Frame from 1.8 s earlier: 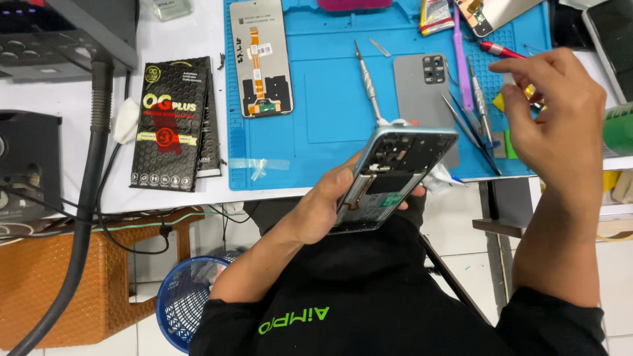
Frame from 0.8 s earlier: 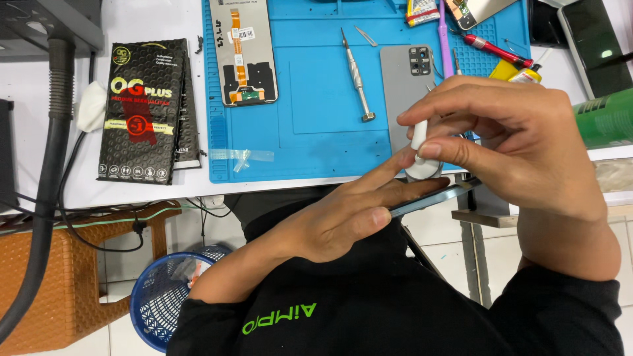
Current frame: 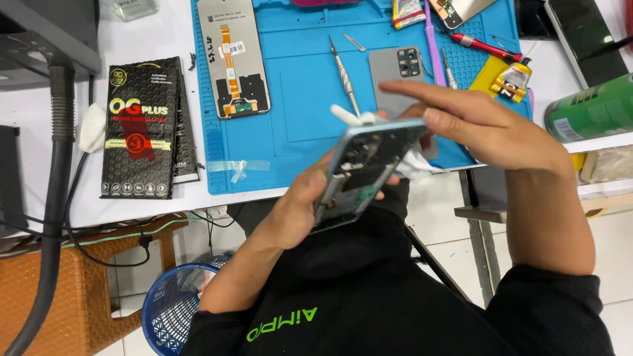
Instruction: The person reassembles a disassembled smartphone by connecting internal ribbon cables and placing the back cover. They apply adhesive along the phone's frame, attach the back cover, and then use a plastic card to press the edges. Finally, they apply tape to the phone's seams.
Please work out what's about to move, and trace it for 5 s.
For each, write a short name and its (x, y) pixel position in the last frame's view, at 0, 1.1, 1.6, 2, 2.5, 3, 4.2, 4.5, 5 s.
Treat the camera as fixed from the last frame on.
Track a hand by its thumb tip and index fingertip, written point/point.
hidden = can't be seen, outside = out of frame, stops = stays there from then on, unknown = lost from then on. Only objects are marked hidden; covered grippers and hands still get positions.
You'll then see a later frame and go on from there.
smartphone: (364, 173) (324, 141) (318, 144) (309, 141) (314, 135) (328, 130) (332, 122) (331, 125) (333, 134)
phone back cover: (398, 84) (398, 99) (414, 72) (470, 79) (440, 91) (437, 108) (338, 109) (337, 111) (339, 129)
white glue tube: (408, 160) (492, 67) stops
left hand: (324, 177)/(381, 143) (287, 136)/(340, 104) (281, 140)/(335, 107) (275, 137)/(329, 105) (275, 132)/(332, 97) (291, 133)/(347, 90) (320, 151)/(347, 99) (318, 155)/(345, 102) (310, 152)/(342, 108)
right hand: (423, 130)/(381, 98) (382, 140)/(429, 129) (433, 119)/(442, 104) (482, 95)/(491, 84) (468, 119)/(481, 56) (443, 165)/(432, 84) (333, 175)/(346, 106) (329, 177)/(342, 109) (342, 169)/(340, 109)

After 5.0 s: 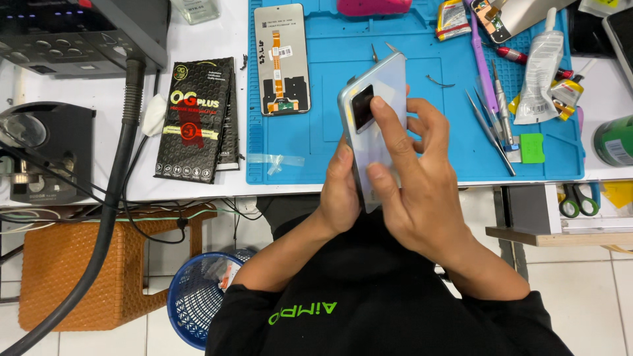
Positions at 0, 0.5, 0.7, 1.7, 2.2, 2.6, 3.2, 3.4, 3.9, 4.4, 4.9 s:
smartphone: (372, 133) (378, 147) (375, 158) (374, 115) (396, 133) (387, 148) (386, 162) (402, 147) (476, 89) (439, 102) (413, 116)
phone back cover: (378, 129) (378, 147) (375, 158) (376, 115) hidden hidden hidden hidden hidden hidden hidden
printed clear screen film: hidden hidden hidden hidden (395, 132) (387, 147) (386, 161) (402, 156) (393, 240) (139, 108) (189, 122)
left hand: (348, 150)/(381, 111) (372, 147)/(372, 116) (371, 153)/(372, 123) (383, 123)/(364, 96) (373, 115)/(364, 93) (373, 134)/(362, 108) (383, 115)/(379, 118) (400, 135)/(395, 140) (366, 298)/(360, 301) (106, 81)/(96, 95) (194, 77)/(193, 76)
right hand: (378, 166)/(381, 110) (389, 153)/(427, 87) (402, 147)/(405, 117) (352, 191)/(395, 115) (440, 187)/(368, 144) (446, 149)/(359, 149) (428, 163)/(351, 162) (446, 141)/(378, 133) (526, 96)/(442, 70) (496, 117)/(410, 93) (459, 116)/(382, 103)

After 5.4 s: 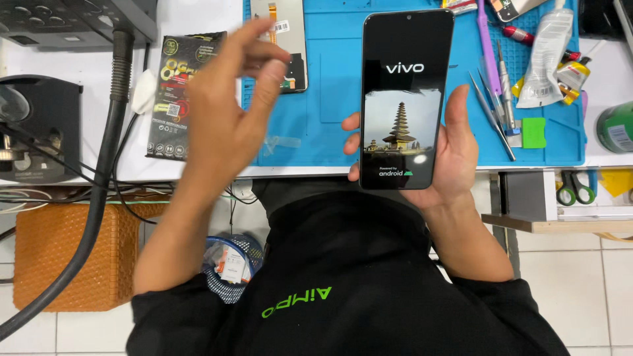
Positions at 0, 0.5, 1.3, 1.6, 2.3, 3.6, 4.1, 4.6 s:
smartphone: (404, 100) (407, 114) (384, 120) (383, 122) (398, 142) (420, 138) (370, 108) (349, 91)
left hand: (277, 68)/(274, 31) (402, 106)/(387, 93) (388, 114)/(381, 85) (386, 113)/(380, 92) (399, 133)/(394, 104) (376, 184)/(369, 164) (333, 115)/(286, 77) (359, 100)/(339, 81)
right hand: (465, 93)/(367, 101) (466, 124)/(389, 97) (402, 141)/(404, 121) (426, 133)/(412, 115) (480, 94)/(439, 142) (490, 118)/(485, 115) (441, 143)/(456, 115) (441, 135)/(426, 120)

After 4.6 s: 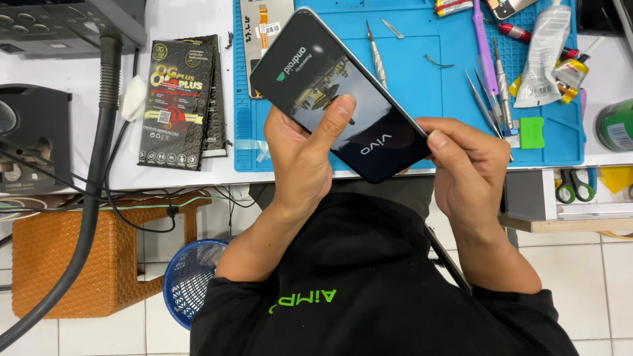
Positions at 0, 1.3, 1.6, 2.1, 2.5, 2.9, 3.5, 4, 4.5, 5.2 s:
smartphone: (339, 97) (353, 124) (340, 119) (332, 105) (358, 99) (351, 94) (328, 96) stops
green plastic scraper: (529, 133) (529, 133) (529, 133) (532, 131) (534, 130) (562, 140) (420, 134) (415, 134) (410, 136) (407, 130)
left hand: (348, 107)/(328, 88) (370, 141)/(339, 99) (354, 137)/(327, 97) (342, 116)/(320, 101) (366, 108)/(342, 82) (361, 102)/(337, 81) (338, 106)/(311, 82) (339, 110)/(311, 85) (344, 103)/(314, 80) (337, 105)/(318, 84)
right hand: (435, 140)/(419, 125) (396, 122)/(406, 159) (397, 140)/(390, 152) (467, 119)/(461, 104) (540, 146)/(545, 113) (551, 144)/(570, 150) (413, 138)/(410, 129) (409, 135)/(405, 130) (405, 134)/(401, 129) (402, 128)/(402, 127)

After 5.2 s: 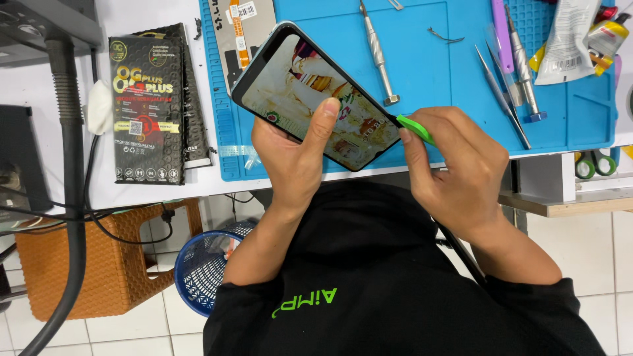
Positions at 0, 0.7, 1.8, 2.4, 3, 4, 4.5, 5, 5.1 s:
smartphone: (316, 97) (316, 97) (308, 100) (323, 106) (326, 105) (315, 106) (320, 108) (328, 107) (328, 106)
green plastic scraper: (415, 129) (414, 130) (336, 75) (384, 106) (413, 139) (355, 78) (374, 93) (414, 139) (418, 142)
left hand: (331, 109)/(307, 83) (331, 109)/(306, 86) (336, 116)/(312, 89) (344, 118)/(320, 91) (345, 120)/(319, 95) (344, 120)/(319, 92) (347, 121)/(326, 90) (347, 120)/(325, 98) (347, 119)/(323, 95)
right hand: (409, 129)/(409, 127) (407, 131)/(405, 128) (338, 67)/(332, 64) (382, 107)/(380, 109) (405, 139)/(408, 137) (354, 74)/(351, 74) (372, 92)/(372, 94) (406, 139)/(408, 135) (407, 144)/(412, 138)

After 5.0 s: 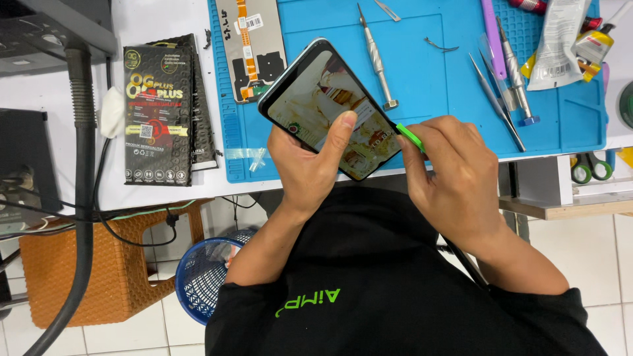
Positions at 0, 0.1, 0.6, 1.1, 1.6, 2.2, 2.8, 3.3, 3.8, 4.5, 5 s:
smartphone: (329, 110) (330, 109) (312, 98) (325, 118) (332, 130) (323, 124) (331, 126) (320, 119) (319, 117) (333, 127) (330, 126)
green plastic scraper: (410, 137) (414, 141) (467, 114) (479, 109) stops
left hand: (347, 122)/(327, 101) (348, 121)/(325, 99) (311, 105)/(285, 74) (335, 136)/(302, 97) (348, 147)/(325, 118) (340, 141)/(315, 112) (351, 142)/(331, 121) (334, 134)/(308, 112) (337, 132)/(312, 114) (353, 141)/(326, 123) (346, 141)/(316, 116)
right hand: (403, 141)/(406, 136) (405, 146)/(410, 140) (447, 124)/(474, 83) (419, 170)/(413, 174) (398, 147)/(444, 178) (398, 154)/(390, 155) (388, 133)/(411, 161) (393, 145)/(378, 146) (398, 157)/(376, 141) (383, 130)/(400, 165) (380, 135)/(400, 167)

